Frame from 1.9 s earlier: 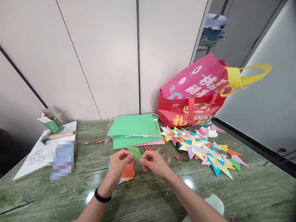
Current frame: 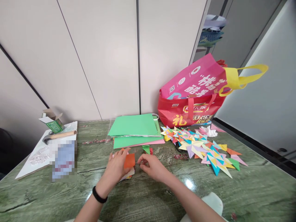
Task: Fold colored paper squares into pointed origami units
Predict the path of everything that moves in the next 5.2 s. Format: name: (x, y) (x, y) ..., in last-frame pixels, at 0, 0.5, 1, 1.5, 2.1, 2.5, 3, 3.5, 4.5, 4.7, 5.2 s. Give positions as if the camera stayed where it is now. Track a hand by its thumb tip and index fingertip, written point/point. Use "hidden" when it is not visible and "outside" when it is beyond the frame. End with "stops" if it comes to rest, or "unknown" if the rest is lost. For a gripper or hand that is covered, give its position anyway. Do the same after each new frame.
orange paper square: (128, 161) (136, 161) (139, 153) (132, 152) (133, 151) (136, 148) (137, 152) (137, 152) (137, 154) stops
left hand: (127, 169)/(130, 151) (137, 165)/(138, 148) (130, 149)/(128, 142) (129, 150)/(130, 146) (131, 153)/(131, 144) (135, 154)/(133, 144) (136, 153)/(136, 148) (133, 150)/(131, 142) (133, 151)/(140, 147) (139, 156)/(139, 149) (138, 154)/(139, 151)
right hand: (143, 167)/(138, 165) (139, 169)/(136, 160) (143, 159)/(143, 156) (138, 167)/(138, 158) (139, 161)/(138, 160) (143, 151)/(144, 152) (141, 156)/(143, 148) (139, 160)/(142, 155) (139, 160)/(140, 161) (140, 159)/(141, 158) (140, 159)/(143, 155)

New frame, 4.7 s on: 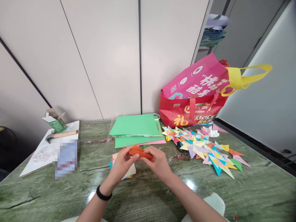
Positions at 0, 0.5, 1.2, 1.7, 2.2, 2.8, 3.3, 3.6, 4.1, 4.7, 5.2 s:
left hand: (141, 155)/(141, 148) (139, 153)/(140, 151) (138, 151)/(141, 152) (137, 153)/(139, 151) (137, 153)/(136, 151) (140, 155)/(140, 149) (136, 150)/(139, 149) (136, 152)/(138, 146) (142, 156)/(142, 146) (137, 152)/(134, 143) (138, 153)/(137, 148)
right hand: (142, 158)/(143, 157) (142, 158)/(144, 154) (145, 158)/(144, 153) (145, 163)/(141, 163) (140, 162)/(140, 163) (144, 152)/(143, 153) (143, 153)/(143, 154) (145, 152)/(145, 153) (149, 149)/(149, 151) (150, 148)/(150, 148) (148, 150)/(147, 144)

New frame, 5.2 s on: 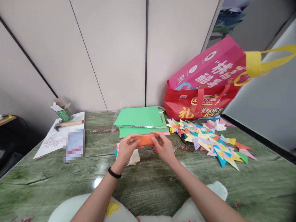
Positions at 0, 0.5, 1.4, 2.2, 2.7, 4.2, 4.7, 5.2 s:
right hand: (152, 138)/(151, 133) (148, 143)/(148, 138) (147, 143)/(146, 141) (148, 142)/(148, 140) (149, 142)/(146, 138) stops

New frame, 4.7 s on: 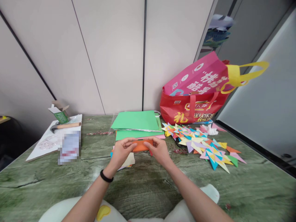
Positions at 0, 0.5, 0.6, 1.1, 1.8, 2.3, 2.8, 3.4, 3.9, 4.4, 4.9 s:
orange paper square: (141, 146) (141, 146) (142, 146) (145, 145) (144, 145) (141, 145) (141, 145) (138, 143) (136, 143) (139, 145) (140, 145)
left hand: (139, 144)/(138, 141) (140, 145)/(141, 142) (139, 144)/(140, 142) (140, 145)/(141, 143) (140, 145)/(141, 141) (143, 149)/(139, 141) (142, 150)/(140, 145) (141, 148)/(137, 145) (138, 146)/(134, 143) (142, 148)/(138, 144) (142, 150)/(140, 145)
right hand: (144, 142)/(143, 140) (144, 143)/(143, 140) (144, 143)/(144, 138) (139, 150)/(143, 139) (141, 150)/(143, 139) (139, 150)/(142, 140) (140, 151)/(142, 140) (144, 147)/(147, 137) (150, 139)/(152, 133) (143, 146)/(144, 141) (144, 144)/(146, 141)

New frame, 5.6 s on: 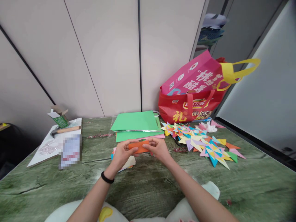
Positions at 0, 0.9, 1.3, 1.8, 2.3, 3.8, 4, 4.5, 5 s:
right hand: (142, 145)/(145, 144) (140, 151)/(141, 146) (141, 148)/(143, 145) (140, 149)/(143, 146) (141, 148)/(143, 145) (145, 142)/(145, 139) stops

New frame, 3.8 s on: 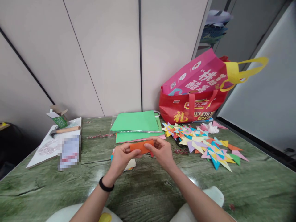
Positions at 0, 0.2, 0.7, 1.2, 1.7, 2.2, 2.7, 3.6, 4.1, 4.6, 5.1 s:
left hand: (142, 151)/(140, 148) (142, 151)/(139, 148) (142, 151)/(141, 142) (141, 151)/(139, 143) (139, 148)/(141, 147) (138, 148)/(141, 146) (139, 151)/(140, 146) (137, 148)/(139, 143) stops
right hand: (145, 144)/(146, 141) (145, 144)/(146, 141) (145, 145)/(145, 142) (145, 145)/(146, 142) (143, 148)/(144, 142) (142, 148)/(144, 146) (143, 148)/(144, 146) (140, 155)/(141, 145) (139, 156)/(140, 148) stops

